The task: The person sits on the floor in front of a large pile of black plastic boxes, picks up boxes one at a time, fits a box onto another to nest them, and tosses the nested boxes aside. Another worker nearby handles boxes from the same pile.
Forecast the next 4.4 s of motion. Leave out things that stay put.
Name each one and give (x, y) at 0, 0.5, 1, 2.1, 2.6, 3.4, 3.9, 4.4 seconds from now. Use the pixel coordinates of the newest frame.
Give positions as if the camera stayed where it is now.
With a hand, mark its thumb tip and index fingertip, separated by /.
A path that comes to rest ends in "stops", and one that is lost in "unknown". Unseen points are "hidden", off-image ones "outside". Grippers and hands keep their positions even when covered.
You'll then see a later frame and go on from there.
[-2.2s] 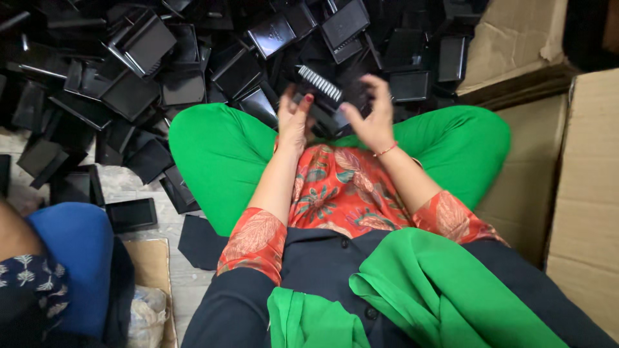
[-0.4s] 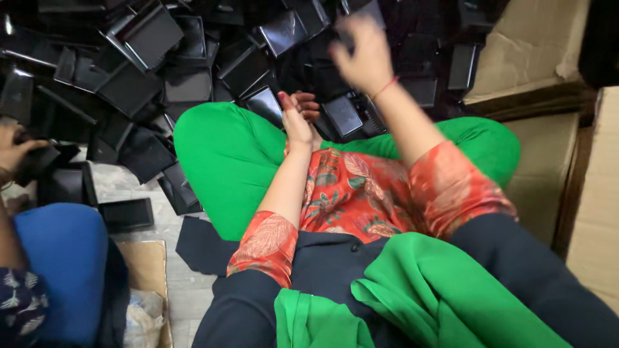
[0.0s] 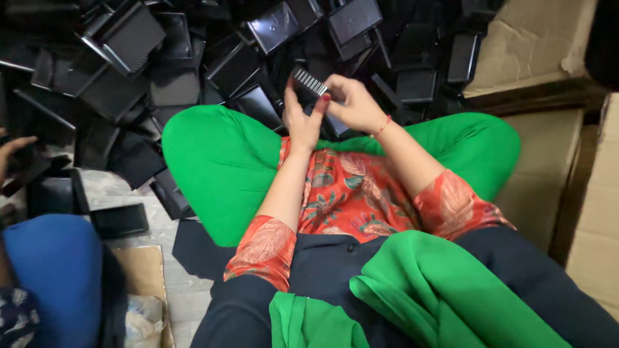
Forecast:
black ribbed plastic box: (309, 85) (303, 110) (328, 105) (327, 115) (320, 128) (435, 9) hidden hidden
black plastic box half: hidden hidden (334, 90) (335, 106) (324, 123) (440, 4) hidden hidden
left hand: (321, 96)/(293, 78) (293, 93)/(300, 89) (315, 92)/(316, 84) (324, 111)/(320, 84) (301, 87)/(313, 93) (265, 82)/(289, 89) (281, 85)/(300, 90) (311, 91)/(298, 83)
right hand: (326, 101)/(324, 90) (315, 97)/(300, 53) (359, 97)/(354, 81) (344, 138)/(341, 110) (333, 148)/(332, 122) (393, 11)/outside (338, 68)/(332, 49) (349, 101)/(352, 82)

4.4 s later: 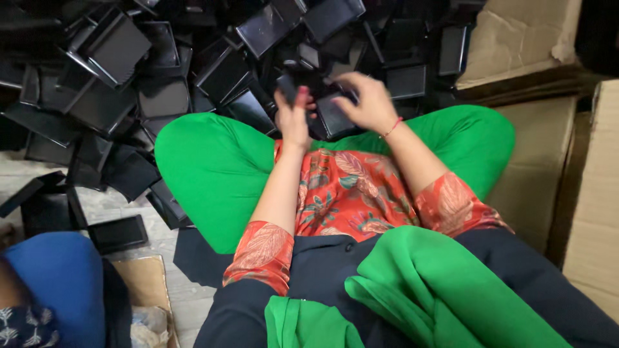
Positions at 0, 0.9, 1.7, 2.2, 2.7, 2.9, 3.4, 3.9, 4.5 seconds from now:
black plastic box half: (290, 92) (317, 112) (307, 113) (313, 120) (320, 123) (322, 120) (325, 118) (304, 10) hidden
black ribbed plastic box: hidden (335, 109) (343, 107) (342, 111) (326, 117) (328, 115) (328, 112) (308, 4) hidden
black ribbed plastic box: hidden hidden hidden hidden hidden hidden hidden (367, 130) (346, 122)
left hand: (302, 91)/(289, 84) (317, 116)/(310, 91) (308, 113)/(298, 92) (312, 119)/(311, 104) (314, 117)/(313, 101) (315, 117)/(308, 99) (335, 90)/(306, 79) (337, 39)/(341, 4) (290, 102)/(292, 93)
right hand: (341, 99)/(343, 80) (334, 131)/(345, 109) (353, 113)/(357, 90) (339, 124)/(345, 96) (328, 138)/(332, 105) (327, 140)/(329, 106) (331, 128)/(328, 106) (353, 92)/(362, 67) (329, 103)/(331, 95)

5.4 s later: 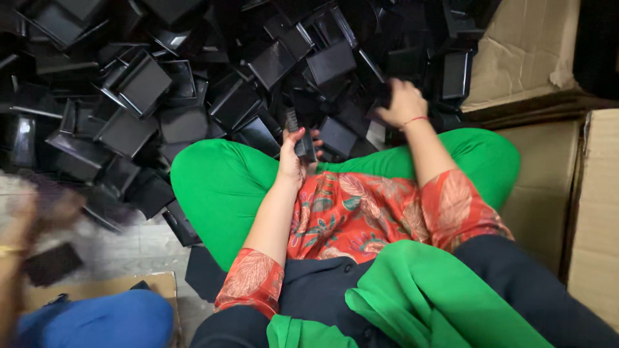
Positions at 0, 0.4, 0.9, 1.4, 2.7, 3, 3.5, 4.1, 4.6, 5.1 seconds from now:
black ribbed plastic box: (301, 137) (308, 140) (327, 152) (405, 243) hidden hidden hidden hidden hidden hidden
black plastic box half: hidden hidden (332, 143) (354, 159) hidden hidden hidden hidden hidden hidden
glossy black plastic box: hidden hidden hidden hidden hidden hidden hidden hidden (374, 80) (309, 148)
left hand: (297, 130)/(308, 130) (298, 124)/(302, 120) (319, 141)/(299, 111) (352, 196)/(322, 120) outside (316, 150)/(314, 138) (322, 155)/(319, 143) (325, 154)/(322, 141) (322, 145)/(314, 125) (296, 144)/(315, 121)
right hand: (371, 117)/(385, 84) (337, 118)/(355, 85) (342, 160)/(336, 129) (365, 195)/(360, 158) (387, 137)/(385, 120) (335, 150)/(330, 108) (323, 155)/(311, 128) (321, 134)/(319, 116) (367, 96)/(372, 88) (337, 134)/(328, 142)

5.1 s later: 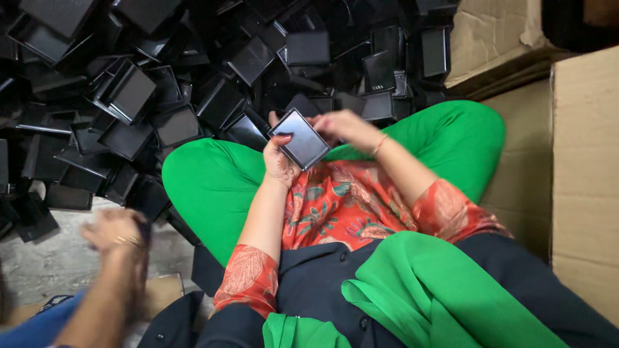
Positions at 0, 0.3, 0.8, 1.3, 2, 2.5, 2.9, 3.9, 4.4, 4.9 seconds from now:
glossy black plastic box: (300, 139) (296, 136) (297, 135) (308, 137) (316, 140) (315, 139) (312, 135) (312, 124) hidden hidden
black plastic box half: hidden hidden (345, 84) (319, 130) (324, 132) (322, 131) (320, 128) (315, 116) hidden hidden
left hand: (286, 136)/(303, 113) (279, 132)/(295, 110) (276, 119)/(282, 109) (309, 138)/(302, 111) (315, 148)/(307, 117) (316, 147)/(306, 116) (313, 143)/(299, 114) (321, 116)/(289, 107) unknown
right hand: (326, 123)/(319, 133) (341, 96)/(354, 68) (358, 83)/(353, 57) (323, 141)/(321, 115) (327, 149)/(321, 122) (331, 146)/(327, 121) (331, 147)/(323, 122) (320, 150)/(316, 133) (348, 99)/(354, 85) (314, 139)/(316, 106)

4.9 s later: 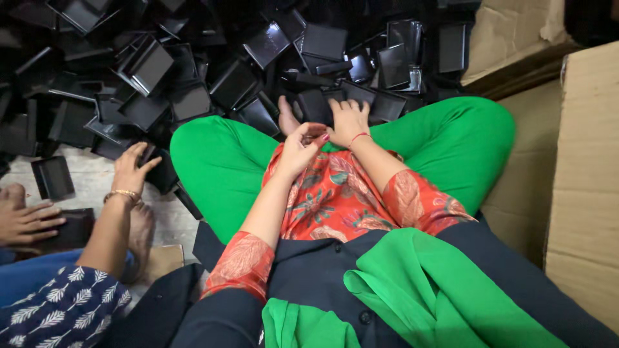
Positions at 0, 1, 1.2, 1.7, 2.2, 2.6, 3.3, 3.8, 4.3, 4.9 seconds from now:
black ribbed plastic box: hidden (323, 128) (308, 122) (304, 120) (324, 128) (322, 124) (324, 124) (324, 126) (321, 126) (318, 113)
black plastic box half: (324, 42) (324, 42) (324, 42) (331, 30) (331, 122) (329, 119) (329, 119) (333, 112) (326, 121) (322, 107)
left hand: (322, 137)/(322, 126) (303, 112)/(316, 99) (278, 113)/(300, 93) (278, 108)/(302, 104) (310, 109)/(300, 98) (321, 120)/(315, 102) (323, 124)/(315, 104) (323, 124)/(315, 102) (322, 128)/(311, 103) (318, 93)/(290, 77)
right hand: (324, 131)/(328, 97) (330, 127)/(318, 123) (320, 122)/(320, 124) (334, 75)/(324, 65) (349, 117)/(347, 99) (324, 139)/(328, 104) (328, 135)/(329, 107) (342, 119)/(340, 100) (332, 131)/(326, 109) (328, 135)/(326, 119)

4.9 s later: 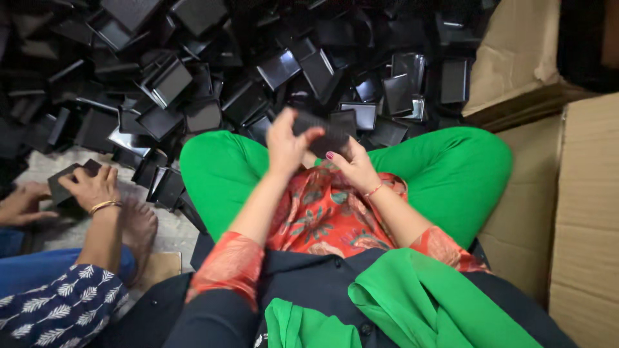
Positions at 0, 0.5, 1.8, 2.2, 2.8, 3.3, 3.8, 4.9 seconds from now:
black ribbed plastic box: hidden hidden (295, 135) (319, 131) (318, 136) (320, 139) (318, 142) hidden
black plastic box half: hidden hidden (322, 73) (342, 102) (324, 132) (326, 135) (323, 138) hidden
right hand: (331, 156)/(330, 142) (345, 135)/(350, 121) (326, 119)/(329, 93) (356, 110)/(350, 91) (334, 150)/(331, 124) (335, 149)/(331, 126) (331, 149)/(325, 126) (331, 138)/(327, 133)

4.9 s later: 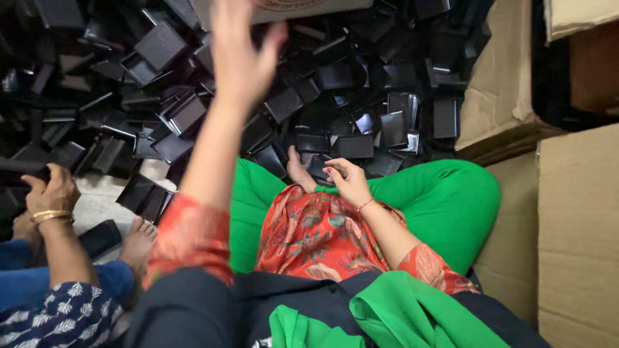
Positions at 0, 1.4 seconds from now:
left hand: (280, 20)/outside (339, 140)/(341, 131)
right hand: (331, 169)/(327, 164) (275, 152)/(277, 137)

